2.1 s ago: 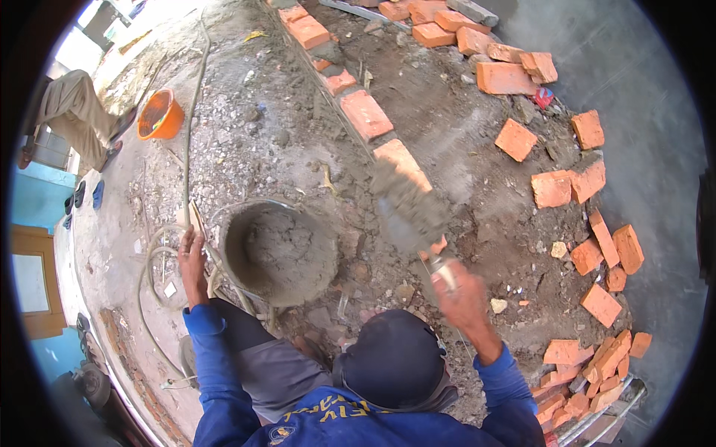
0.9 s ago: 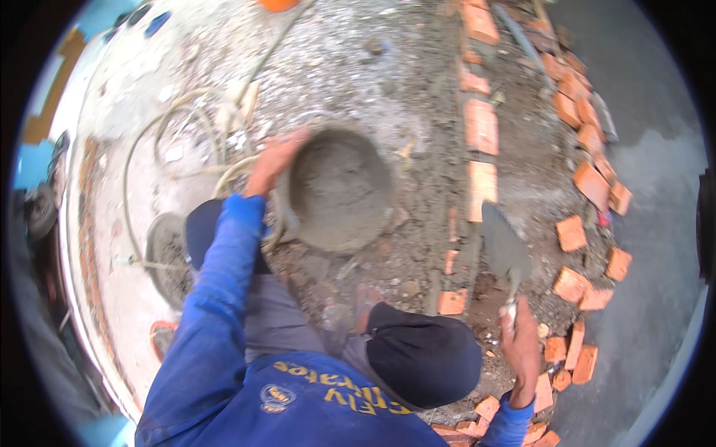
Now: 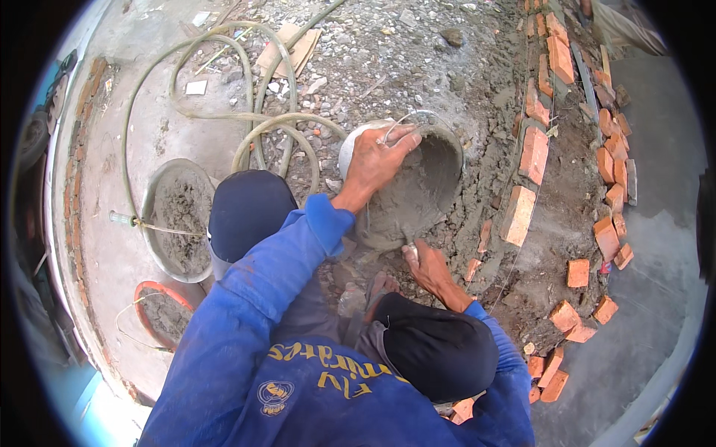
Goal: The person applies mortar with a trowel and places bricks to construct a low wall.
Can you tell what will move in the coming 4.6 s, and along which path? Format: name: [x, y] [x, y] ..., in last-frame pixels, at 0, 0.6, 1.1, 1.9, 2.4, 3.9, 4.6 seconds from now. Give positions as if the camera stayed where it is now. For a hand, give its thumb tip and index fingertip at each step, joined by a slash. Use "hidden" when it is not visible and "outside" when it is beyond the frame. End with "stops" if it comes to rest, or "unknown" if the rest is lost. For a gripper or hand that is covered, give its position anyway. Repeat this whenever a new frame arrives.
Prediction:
steel trowel with wooden handle: [397, 221] [451, 223] [495, 304] [414, 189] [403, 188] stops
grey mortar bucket with wire handle: [405, 182] [384, 173] [371, 164] [364, 158] [365, 155] [362, 160] [352, 158]
red clay brick: [550, 368] [550, 368] [550, 368] [550, 368] [550, 368] [487, 273] [482, 282]
left hand: [415, 140]/[410, 132] [371, 111]/[365, 106] [352, 95]/[350, 92] [349, 96]/[353, 97] [345, 91]/[346, 91] [346, 94]/[337, 92] [334, 92]/[328, 92]
right hand: [406, 248]/[416, 245] [476, 284]/[472, 283] [480, 328]/[483, 331] [476, 276]/[466, 276] [562, 342]/[558, 345] [470, 275]/[495, 263] [469, 282]/[491, 263]

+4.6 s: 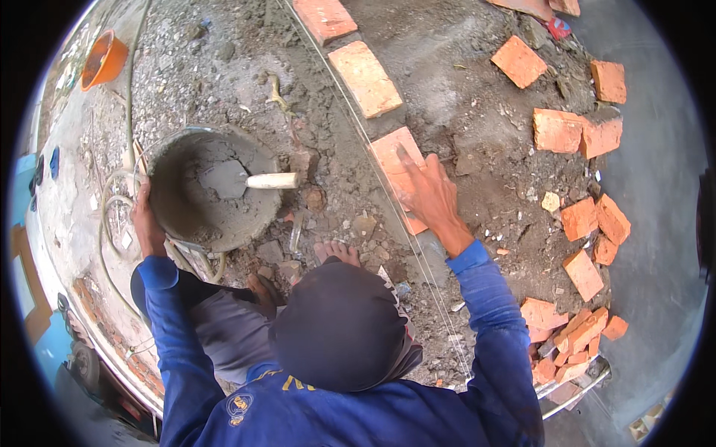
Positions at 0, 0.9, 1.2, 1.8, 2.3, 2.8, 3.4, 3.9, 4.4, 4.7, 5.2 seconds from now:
steel trowel with wooden handle: [239, 180] [231, 185] [219, 141] [253, 170] [229, 175] stops
grey mortar bucket with wire handle: [213, 189] [233, 182] [236, 177] [233, 180] [227, 181] stops
orange plastic bucket: [104, 61] [104, 61] [104, 61] [104, 61] [104, 61] [104, 61] [98, 79] [132, 109] [131, 127] stops
green and yellow plastic cup: hidden hidden hidden [92, 75] [92, 75] [92, 75] [92, 75] [92, 75] [92, 75] [167, 112] [147, 25]
left hand: [144, 182]/[154, 178] [162, 173]/[170, 167] [167, 168]/[176, 165] [152, 161]/[160, 156] [160, 151]/[141, 161] [167, 151]/[150, 159] [168, 152]/[149, 159] [162, 159]/[147, 159] [163, 158]/[149, 160] [169, 153]/[150, 158] [163, 158]/[148, 159]
right hand: [395, 188]/[400, 148] [268, 181]/[267, 172] [256, 153]/[261, 140] [279, 171]/[303, 158] [167, 84]/[187, 67] [107, 62]/[124, 63] [112, 70]/[117, 69] [159, 91]/[162, 96] [154, 103]/[150, 94] [162, 112]/[163, 111] [103, 71]/[111, 58]

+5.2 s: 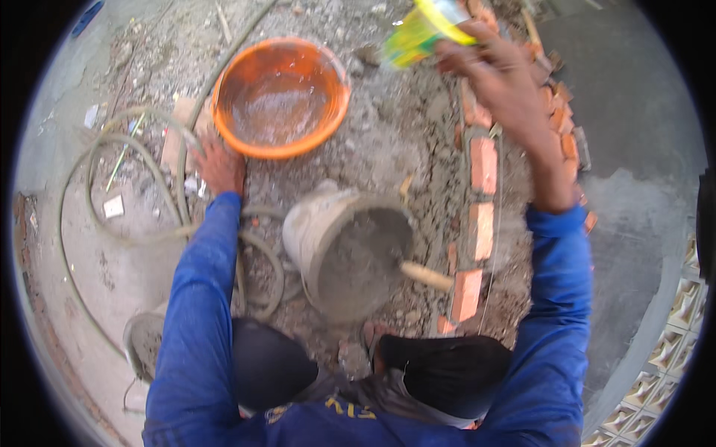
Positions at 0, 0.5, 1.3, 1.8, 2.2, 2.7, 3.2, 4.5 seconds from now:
steel trowel with wooden handle: [412, 269] [401, 263] [387, 255] [392, 252] [381, 268] [404, 258] [398, 224] [387, 228]
grey mortar bucket with wire handle: [351, 253] [351, 253] [351, 253] [366, 253] [368, 252] [366, 249] [376, 259] [371, 253]
green and yellow plastic cup: [423, 34] [419, 276] [279, 103] stops
left hand: [233, 142]/[213, 126] [216, 144]/[207, 121] [326, 193]/[298, 177] [360, 197]/[366, 197] [362, 198]/[366, 197] [349, 185]/[359, 188] [395, 228]/[374, 212] [383, 219]/[369, 213]
right hand: [435, 55]/[431, 44] [429, 297]/[437, 279] [405, 268]/[430, 259] [434, 289]/[443, 278] [409, 301]/[417, 289] [433, 319]/[420, 313] [422, 272]/[430, 269] [395, 260]/[404, 252]

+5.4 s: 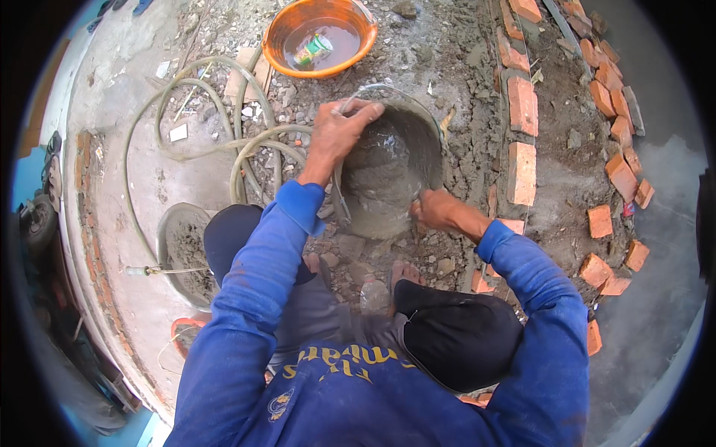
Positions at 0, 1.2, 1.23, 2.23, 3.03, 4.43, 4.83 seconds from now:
steel trowel with wooden handle: [407, 192] [383, 165] [376, 168] [421, 176] [386, 182] [387, 203] [409, 196]
grey mortar bucket with wire handle: [388, 165] [404, 173] [402, 172] [400, 171] [390, 168] [400, 177] [401, 175]
left hand: [379, 111]/[375, 110] [394, 117]/[387, 120] [390, 118]/[383, 121] [409, 117]/[400, 117] [378, 109]/[371, 112] [390, 126]/[384, 125] [393, 122]/[386, 122]
right hand: [414, 206]/[424, 208] [396, 189]/[406, 184] [391, 193]/[400, 188] [433, 190]/[442, 189] [418, 191]/[416, 203] [398, 226]/[410, 224] [426, 214]/[432, 216]

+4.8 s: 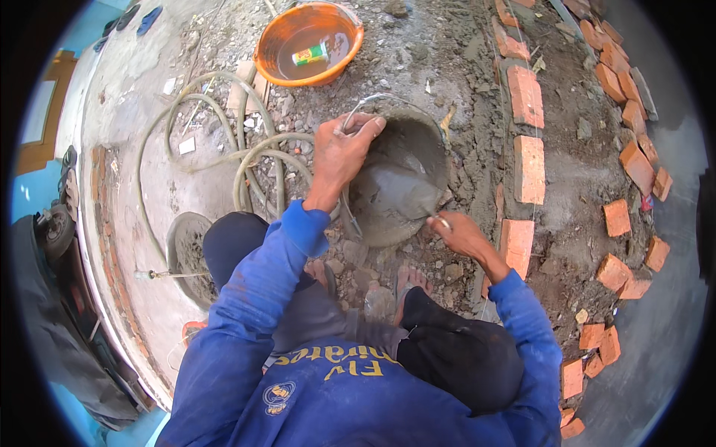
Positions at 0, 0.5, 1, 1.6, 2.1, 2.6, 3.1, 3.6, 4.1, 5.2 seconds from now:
steel trowel with wooden handle: [412, 198] [383, 200] [569, 99] [539, 69] [556, 166] [416, 181] [375, 199] [557, 145] [549, 123] [536, 149]
left hand: [380, 122]/[376, 122] [379, 117]/[375, 117] [370, 115]/[367, 118] [366, 114]/[362, 119] [370, 115]/[365, 118] [394, 141]/[390, 136] [371, 122]/[366, 119] [358, 114]/[354, 116] stops
right hand: [429, 216]/[437, 218] [396, 234]/[405, 243] [565, 143]/[562, 152] [547, 82]/[543, 97] [565, 199]/[558, 212] [422, 206]/[435, 204] [389, 236]/[397, 238] [554, 194]/[555, 194] [553, 156]/[545, 169] [547, 173]/[535, 186]

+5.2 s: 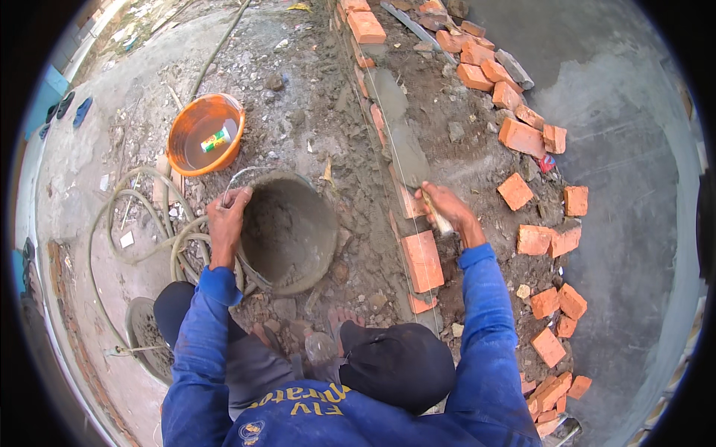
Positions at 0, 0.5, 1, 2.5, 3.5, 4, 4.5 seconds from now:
steel trowel with wooden handle: [412, 168] [366, 226] [288, 271] [307, 261] stops
red clay brick: [522, 137] [522, 137] [522, 137] [560, 173] [403, 115] [387, 92] [394, 90]
left hand: [248, 191]/[248, 192] [248, 195]/[248, 196] [255, 203]/[254, 201] [245, 190]/[249, 189] [239, 202]/[240, 205] [236, 207]/[235, 211] [240, 202]/[239, 206]
right hand: [428, 184]/[422, 200] [395, 268]/[400, 266] [308, 285]/[317, 284] [559, 165]/[554, 159] [398, 126]/[409, 104] [380, 100]/[387, 83] [382, 99]/[392, 83]

